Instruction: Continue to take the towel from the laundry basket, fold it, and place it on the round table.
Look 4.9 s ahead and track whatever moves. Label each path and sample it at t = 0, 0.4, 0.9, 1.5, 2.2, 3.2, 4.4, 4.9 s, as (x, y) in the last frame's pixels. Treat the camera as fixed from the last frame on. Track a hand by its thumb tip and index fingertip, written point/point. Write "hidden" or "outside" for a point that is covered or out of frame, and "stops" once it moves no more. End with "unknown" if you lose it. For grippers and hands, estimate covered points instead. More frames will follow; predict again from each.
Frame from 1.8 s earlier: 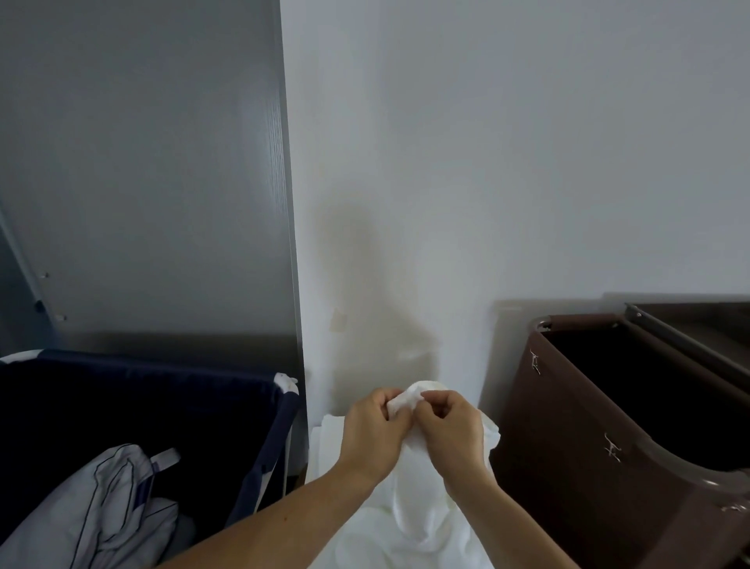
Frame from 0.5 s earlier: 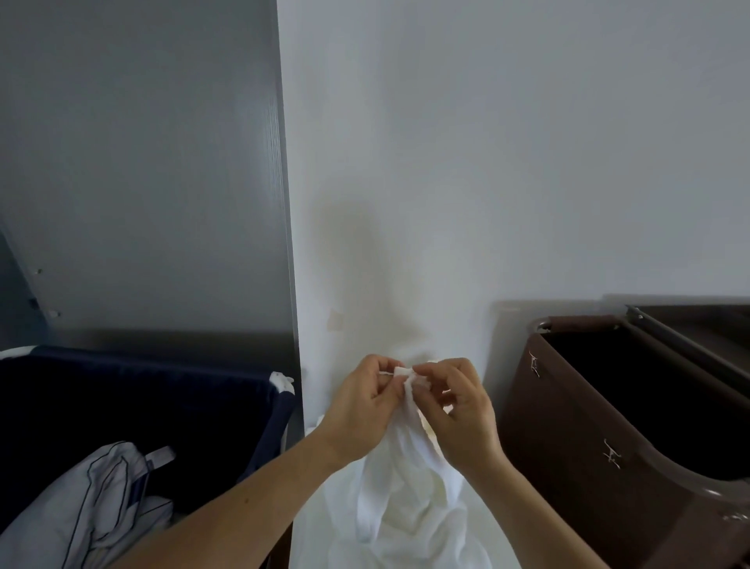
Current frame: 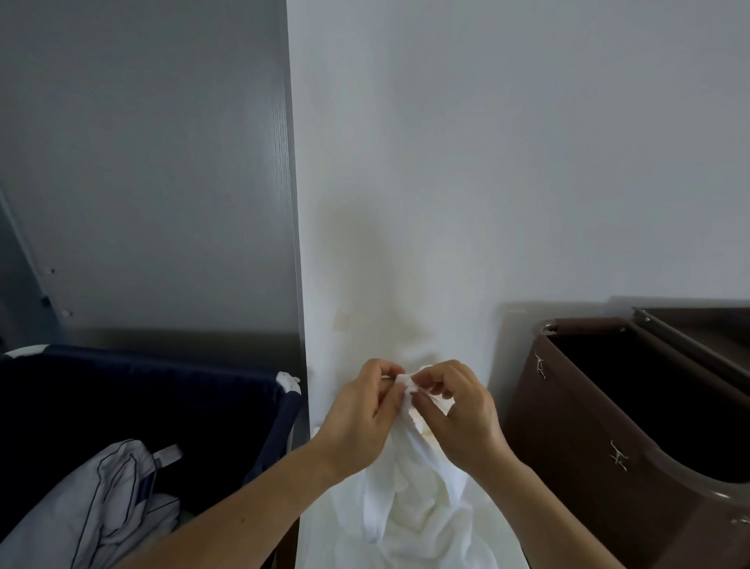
white towel: (410, 487) (410, 488) (414, 481) (389, 363) (393, 300) (381, 352) (374, 356) (375, 356)
left hand: (402, 377)/(404, 371) (400, 374)/(405, 372) (414, 384)/(410, 372) (384, 172)/(388, 160) (372, 59)/(380, 44) (397, 175)/(408, 167) (315, 187)/(322, 185) (283, 188)/(290, 187)
right hand: (410, 394)/(414, 387) (414, 394)/(412, 386) (406, 386)/(416, 370) (456, 348)/(465, 311) (481, 301)/(474, 279) (413, 346)/(436, 304) (481, 362)/(476, 383) (486, 344)/(505, 342)

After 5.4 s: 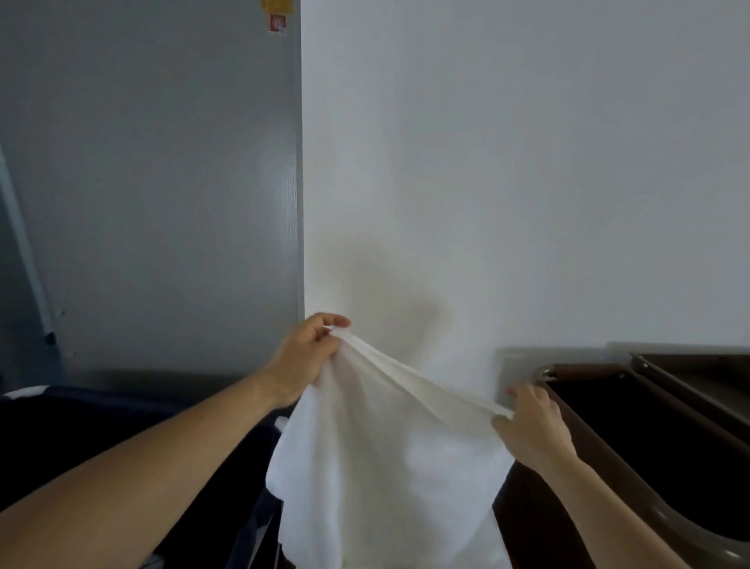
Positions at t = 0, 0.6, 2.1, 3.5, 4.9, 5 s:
white towel: (387, 463) (356, 532) (398, 422) (401, 425) (400, 481) (400, 482)
left hand: (336, 340)/(349, 325) (396, 397)/(396, 420) (408, 242)/(424, 254) (391, 264)/(401, 276) (416, 337)/(401, 359) (414, 338)/(398, 358)
right hand: (494, 414)/(501, 395) (391, 400)/(407, 415) (395, 318)/(402, 298) (428, 361)/(430, 372) (426, 340)/(427, 356) (423, 339)/(423, 353)

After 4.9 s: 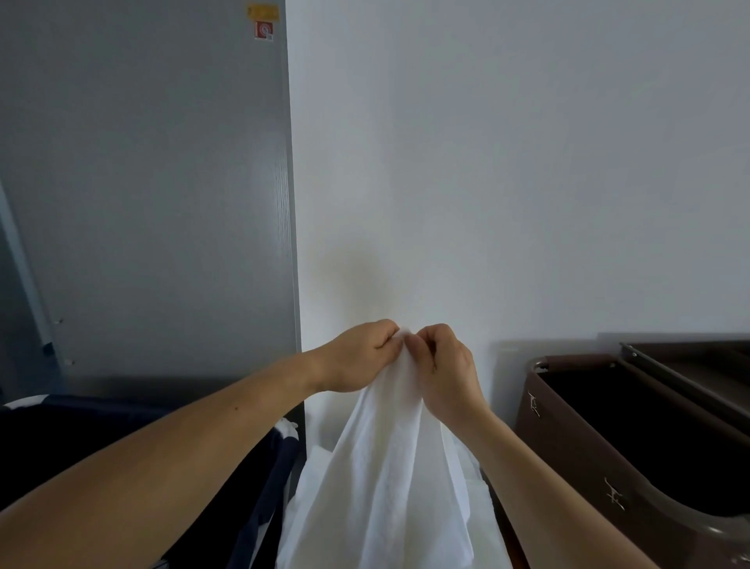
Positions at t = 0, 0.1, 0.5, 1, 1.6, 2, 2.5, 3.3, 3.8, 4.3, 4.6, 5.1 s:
white towel: (393, 469) (392, 470) (379, 409) (381, 408) (376, 439) (402, 486) (395, 496) (390, 394) (428, 327) (433, 440) (426, 449) (426, 459)
left hand: (405, 331)/(392, 353) (403, 333)/(388, 352) (348, 202)/(350, 217) (313, 189)/(316, 208) (287, 243)/(290, 254) (407, 363)/(438, 358) (425, 410)/(425, 403) (389, 203)/(384, 202) (425, 99)/(412, 102) (366, 320)/(359, 326) (360, 341)/(353, 346) (381, 337)/(375, 327)
right hand: (414, 334)/(416, 349) (411, 333)/(412, 347) (415, 357)/(442, 381) (452, 364)/(465, 397) (472, 393)/(468, 404) (427, 377)/(428, 380) (410, 399)/(416, 397) (478, 361)/(489, 388) (591, 284)/(585, 305) (568, 361)/(573, 345) (557, 366)/(566, 352) (502, 356)/(508, 350)

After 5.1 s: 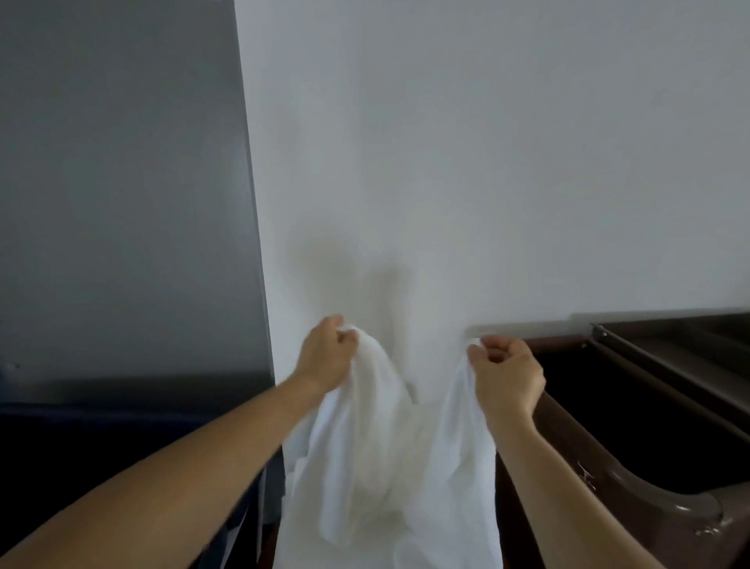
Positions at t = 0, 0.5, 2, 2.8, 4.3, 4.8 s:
white towel: (398, 458) (388, 512) (369, 373) (329, 426) (334, 457) (339, 442)
left hand: (349, 331)/(343, 320) (385, 376)/(399, 387) (382, 164)/(396, 172) (285, 243)/(299, 244) (276, 289)/(290, 288) (263, 271)/(274, 268)
right hand: (476, 346)/(482, 340) (404, 388)/(395, 386) (367, 408)/(374, 402) (384, 444)/(388, 449) (437, 447)/(439, 449) (466, 419)/(466, 413)

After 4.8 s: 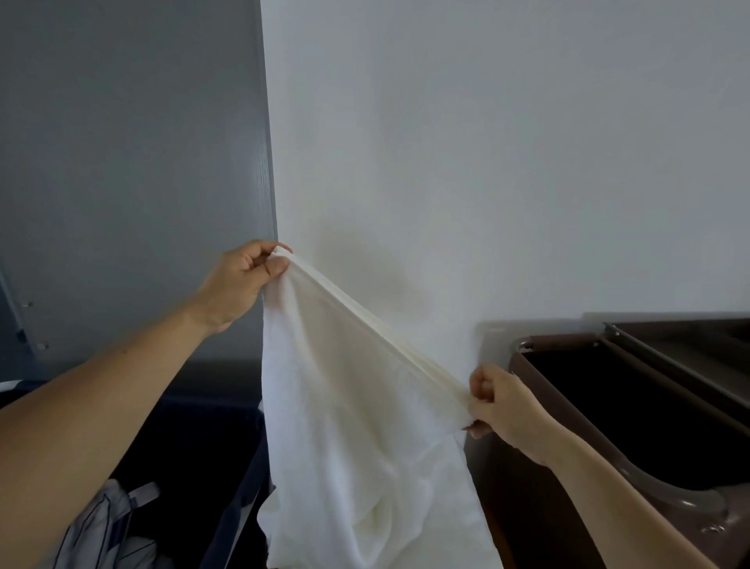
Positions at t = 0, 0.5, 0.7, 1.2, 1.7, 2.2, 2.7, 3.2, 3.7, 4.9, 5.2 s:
white towel: (352, 422) (347, 422) (349, 424) (376, 225) (400, 221) (394, 264) (408, 187) outside outside (389, 556) (396, 555)
left hand: (283, 258)/(294, 255) (293, 246)/(304, 242) (272, 262)/(282, 262) outside (233, 15)/(240, 31) (282, 115)/(281, 128) outside (133, 467)/(146, 462) outside (310, 487)/(306, 477) (377, 498)/(376, 480)
right hand: (475, 407)/(474, 401) (438, 462)/(439, 450) (453, 425)/(468, 423) outside outside (512, 102)/(509, 93) outside (612, 470)/(626, 465) outside (470, 471)/(468, 466) (458, 469)/(460, 471)

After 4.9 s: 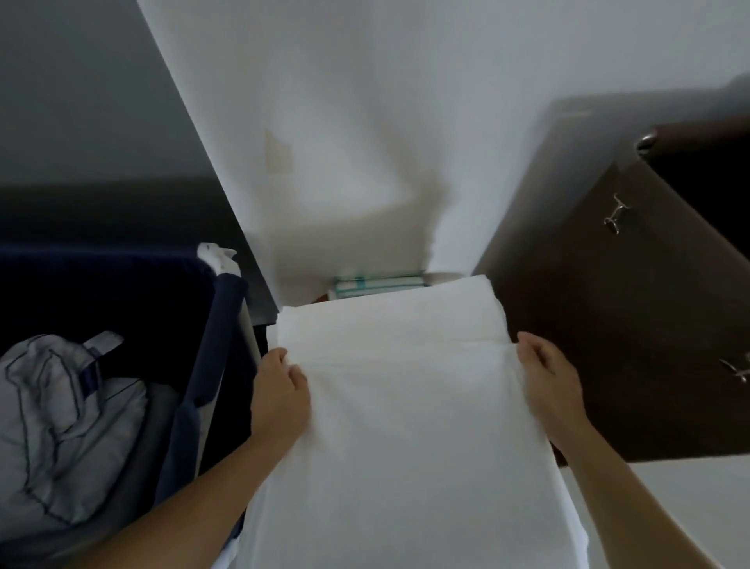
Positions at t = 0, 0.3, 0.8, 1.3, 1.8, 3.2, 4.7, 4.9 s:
white towel: (410, 452) (419, 451) (421, 479) (420, 495) (413, 557) (413, 384) (408, 430) (410, 430)
stack of folded white towels: (393, 317) (393, 317) (393, 317) (393, 317) (393, 317) (393, 317) (415, 517) (412, 505)
left hand: (293, 371)/(285, 356) (390, 387)/(383, 353) (358, 395)/(345, 354) (330, 490)/(308, 423) outside/(250, 534) (262, 437)/(277, 423) (324, 525)/(344, 517) (324, 519)/(350, 520)
right hand: (521, 346)/(516, 335) (505, 345)/(505, 343) (480, 387)/(514, 359) (524, 522)/(549, 492) outside (579, 397)/(552, 371) (500, 503)/(492, 502) (498, 490)/(485, 498)

